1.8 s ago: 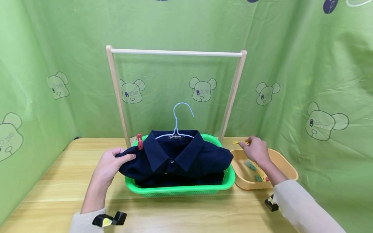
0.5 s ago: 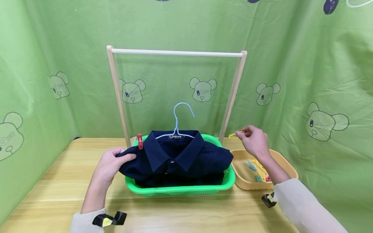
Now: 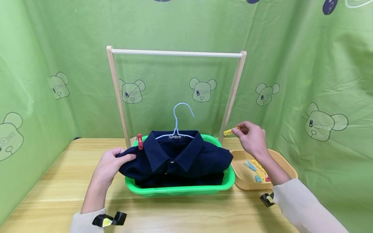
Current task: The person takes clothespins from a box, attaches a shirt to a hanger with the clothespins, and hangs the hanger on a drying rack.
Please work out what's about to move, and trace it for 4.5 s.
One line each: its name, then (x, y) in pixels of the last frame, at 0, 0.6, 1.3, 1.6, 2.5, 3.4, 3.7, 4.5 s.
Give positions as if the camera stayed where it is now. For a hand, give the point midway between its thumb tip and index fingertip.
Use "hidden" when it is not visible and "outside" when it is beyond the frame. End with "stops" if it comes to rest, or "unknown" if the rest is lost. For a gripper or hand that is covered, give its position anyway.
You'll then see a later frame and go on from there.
yellow clothespin: (231, 131) (225, 131) (218, 134) (214, 136) (210, 141) stops
right hand: (243, 128) (237, 127) (230, 129) (227, 131) (222, 135) (218, 137) stops

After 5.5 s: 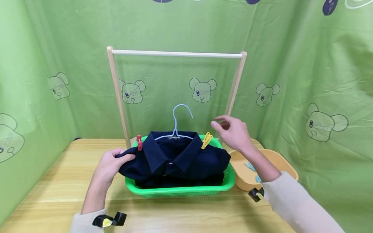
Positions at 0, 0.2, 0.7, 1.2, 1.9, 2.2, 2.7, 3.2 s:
right hand: (222, 121) (229, 111) (243, 96) (244, 89) (241, 94) stops

